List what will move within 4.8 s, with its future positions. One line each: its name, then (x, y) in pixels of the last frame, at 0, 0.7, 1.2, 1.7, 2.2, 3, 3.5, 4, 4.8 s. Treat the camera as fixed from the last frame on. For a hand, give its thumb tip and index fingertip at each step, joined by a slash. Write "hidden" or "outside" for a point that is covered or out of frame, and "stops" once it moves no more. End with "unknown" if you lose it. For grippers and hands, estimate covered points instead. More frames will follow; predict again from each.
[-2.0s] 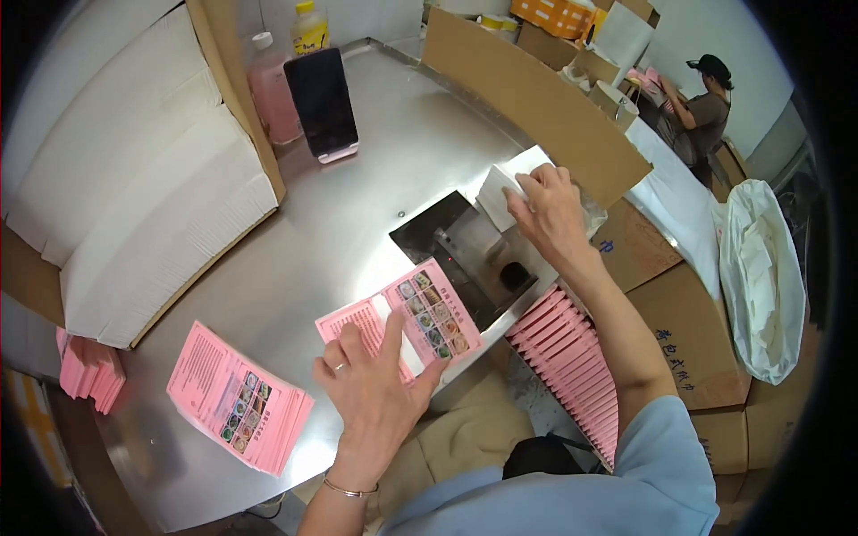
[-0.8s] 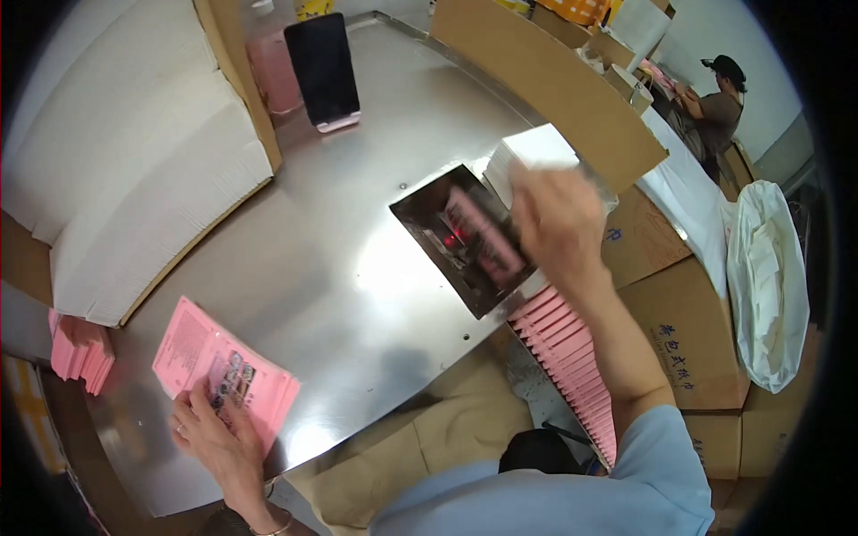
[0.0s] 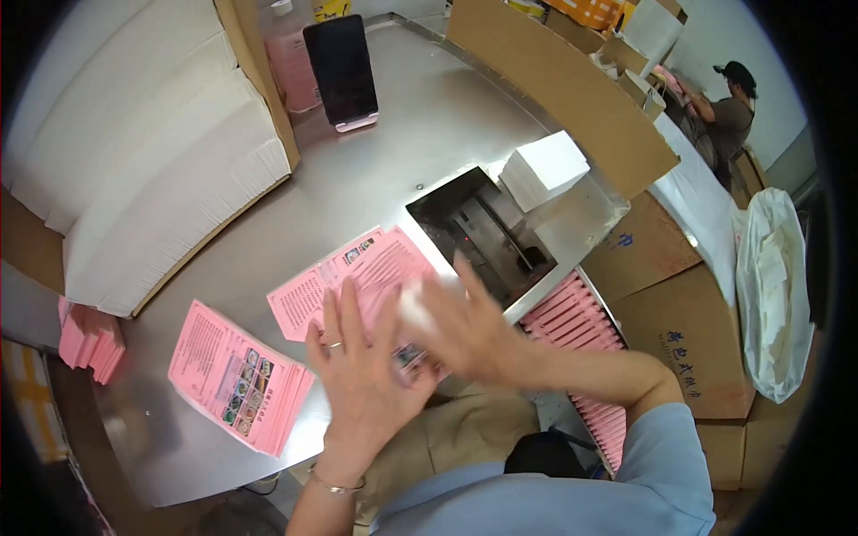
pink printed tissue wrapper: (375, 306) (383, 324) (426, 334) (435, 254) (498, 237) hidden hidden hidden hidden
pink printed tissue wrapper: (328, 292) (319, 356) (319, 356) (388, 345) (385, 311) (411, 316) (372, 301) (350, 309) (409, 324)
folded white tissue: (417, 308) (381, 326) hidden hidden hidden hidden hidden hidden hidden
folded white tissue: hidden (524, 166) (468, 217) (435, 237) hidden hidden hidden hidden hidden
folded white tissue: hidden hidden hidden hidden (522, 171) (482, 189) (382, 285) hidden hidden
left hand: (422, 364)/(389, 299) (422, 346)/(381, 298) (411, 361)/(389, 317) (378, 368)/(347, 318) (369, 354)/(356, 315) (393, 354)/(378, 307) (413, 358)/(360, 289) (411, 354)/(331, 288) (414, 361)/(395, 321)
right hand: (424, 346)/(409, 323) (526, 172)/(533, 179) (492, 259)/(476, 224) (441, 250)/(436, 239) (523, 182)/(530, 179) (502, 217)/(492, 185) (395, 354)/(359, 322) (371, 357)/(359, 343) (540, 191)/(534, 164)

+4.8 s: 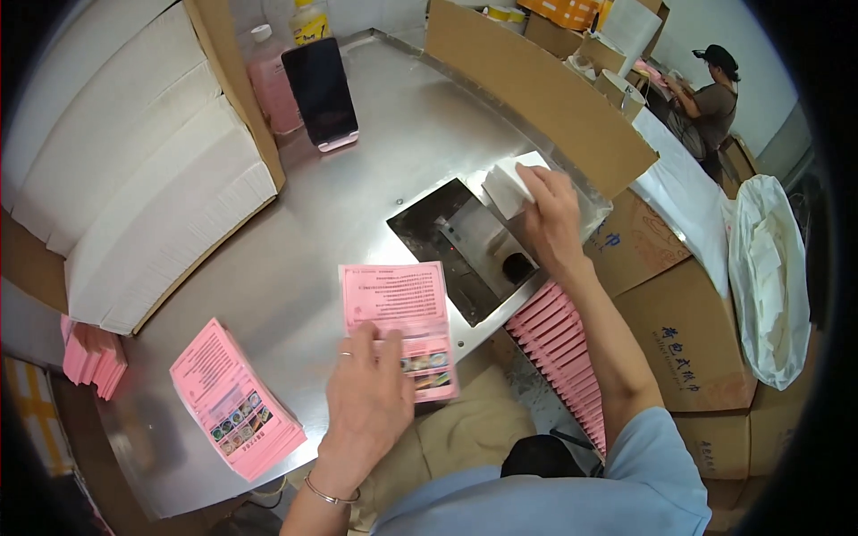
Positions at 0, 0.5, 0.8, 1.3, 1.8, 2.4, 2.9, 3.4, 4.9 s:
pink printed tissue wrapper: (398, 332) (428, 267) (480, 256) (480, 256) hidden hidden hidden hidden hidden
pink printed tissue wrapper: (235, 398) (235, 398) (231, 400) (408, 318) (373, 332) (413, 321) (421, 270) (488, 247) hidden
pink printed tissue wrapper: hidden hidden hidden (240, 402) (240, 402) (240, 402) (240, 402) (226, 394) (368, 326)
folded white tissue: (523, 176) (432, 248) hidden hidden hidden hidden hidden hidden hidden
folded white tissue: hidden hidden (504, 179) (469, 203) (371, 329) hidden hidden hidden hidden
folded white tissue: hidden hidden hidden hidden hidden (522, 176) (415, 254) hidden hidden
left hand: (407, 368)/(386, 330) (367, 395)/(361, 344) (230, 435)/(219, 418) (424, 367)/(415, 324) (399, 363)/(373, 321) (416, 354)/(398, 318) (406, 371)/(381, 301) (224, 422)/(215, 409) (385, 356)/(378, 351)
right hand: (527, 197)/(520, 171) (433, 263)/(431, 251) (496, 198)/(508, 183) (485, 237)/(476, 205) (451, 273)/(441, 246) (528, 198)/(523, 174) (422, 264)/(413, 248) (502, 203)/(518, 202) (509, 211)/(511, 197)

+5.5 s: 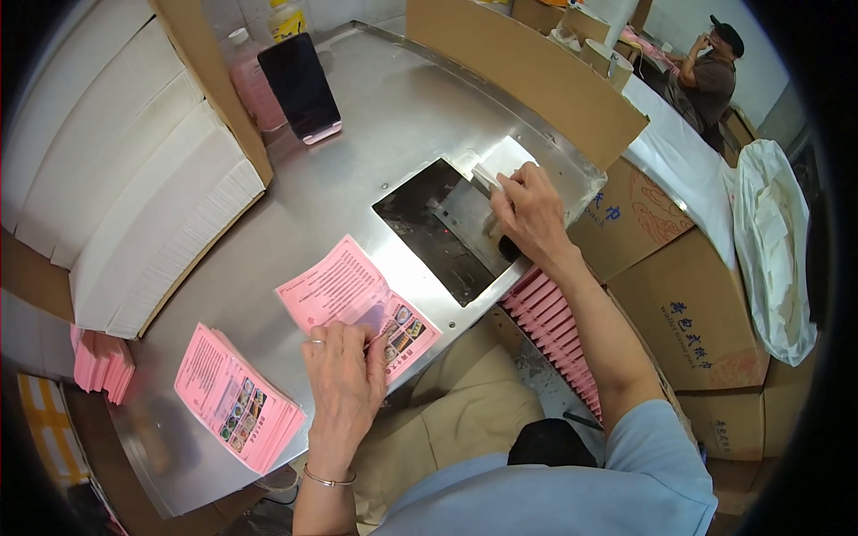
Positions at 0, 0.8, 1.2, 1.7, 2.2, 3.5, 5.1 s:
pink printed tissue wrapper: (359, 311) (372, 297) (346, 345) (320, 350) stops
folded white tissue: (493, 178) hidden hidden (311, 354) stops
stack of white tissues: hidden hidden hidden (189, 188) (210, 169) (313, 122) (348, 128)
stack of white tissues: hidden hidden hidden hidden hidden (278, 187) (305, 197)
stack of white tissues: hidden hidden hidden hidden hidden (244, 234) (260, 261)
stack of white tissues: hidden hidden hidden (127, 299) (140, 283) (190, 276) (200, 314)
left hand: (379, 342)/(372, 339) (397, 348)/(341, 295) (390, 356)/(340, 325) (104, 259)/(87, 270) (113, 238)/(101, 254) (224, 273)/(151, 263) (282, 316)/(220, 285)
right hand: (495, 193)/(502, 186) (382, 304)/(373, 285) (366, 234)/(339, 215) (177, 164)/(216, 131) (188, 148)/(227, 124) (356, 152)/(375, 81) (395, 191)/(394, 141)

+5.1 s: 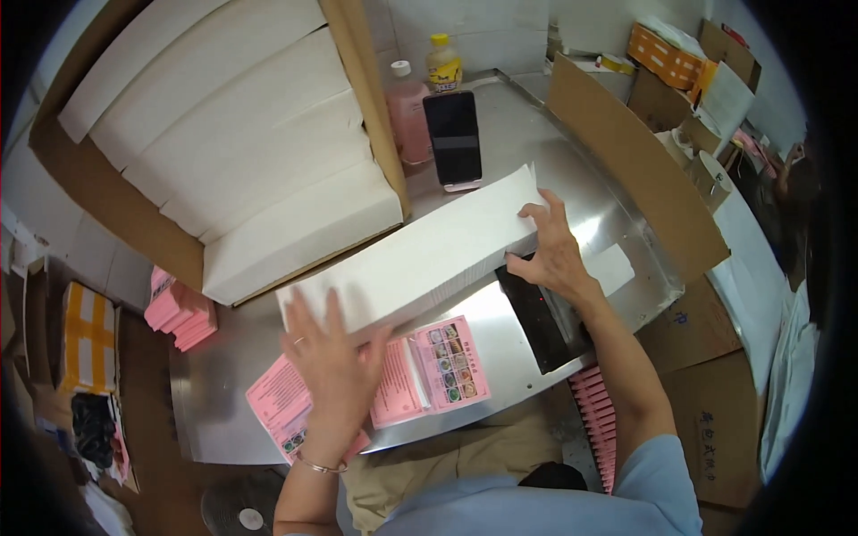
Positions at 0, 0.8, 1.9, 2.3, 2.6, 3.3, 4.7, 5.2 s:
pink printed tissue wrapper: (422, 373) (422, 373) (422, 373) (422, 373) (422, 373) (422, 373) (441, 362) (460, 351)
thin pile of white tissues: (610, 269) (610, 269) (610, 269) (610, 269) (610, 269) (634, 243) hidden hidden
stack of white tissues: (509, 214) (611, 178) stops
stack of white tissues: (449, 249) (454, 233) (589, 176) stops
stack of white tissues: (383, 283) (381, 284) (382, 282) (422, 259) (450, 228) (605, 204) stops
stack of white tissues: (315, 311) (303, 319) (304, 320) (354, 285) (383, 268) (462, 196) (624, 248) (624, 248)
left hand: (391, 336)/(345, 294) (475, 301)/(472, 243) (298, 306)/(275, 296) (356, 261)/(316, 252) (406, 275)/(342, 246) (461, 185)/(465, 189) (462, 395)/(462, 356) (470, 378)/(439, 346)
right hand: (514, 256)/(526, 214) (466, 286)/(465, 228) (400, 329)/(386, 249) (426, 301)/(429, 240) (455, 268)/(465, 225) (627, 250)/(624, 237) (621, 249)/(627, 237) (634, 236)/(632, 241)

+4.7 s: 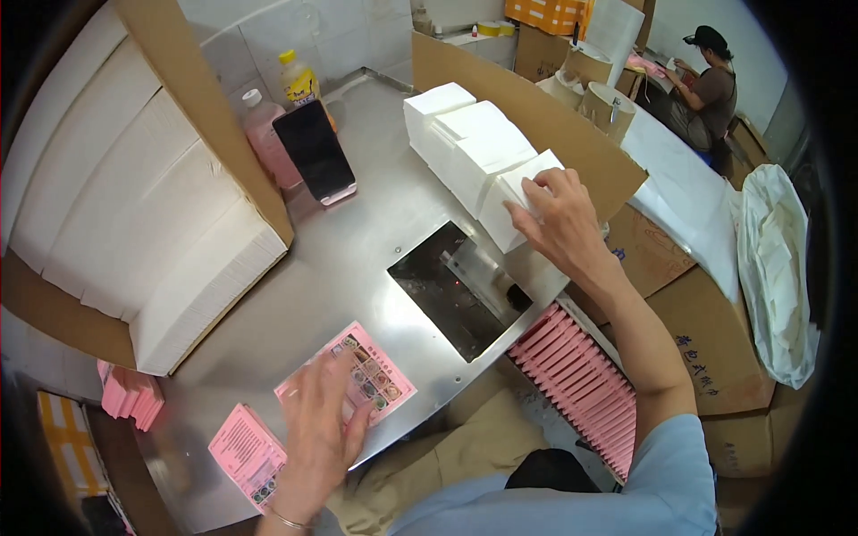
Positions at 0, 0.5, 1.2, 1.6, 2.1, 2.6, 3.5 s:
pink printed tissue wrapper: (345, 385) (371, 365) (389, 316) (451, 295) (451, 295) hidden hidden
pink printed tissue wrapper: (257, 462) (257, 462) (257, 462) (258, 459) (266, 412) (406, 366) (420, 365)
folded white tissue: hidden hidden hidden hidden (523, 179) (411, 396) hidden
left hand: (389, 409)/(373, 371) (400, 386)/(356, 364) (418, 363)/(391, 316) (267, 439)/(234, 425) (259, 422)/(256, 419) (417, 409)/(387, 360) (437, 391)/(412, 358)
right hand: (517, 208)/(521, 194) (526, 190)/(528, 196) (389, 319)/(382, 292) (451, 272)/(468, 258) (519, 194)/(521, 198) (430, 415)/(405, 400) (536, 207)/(532, 180)

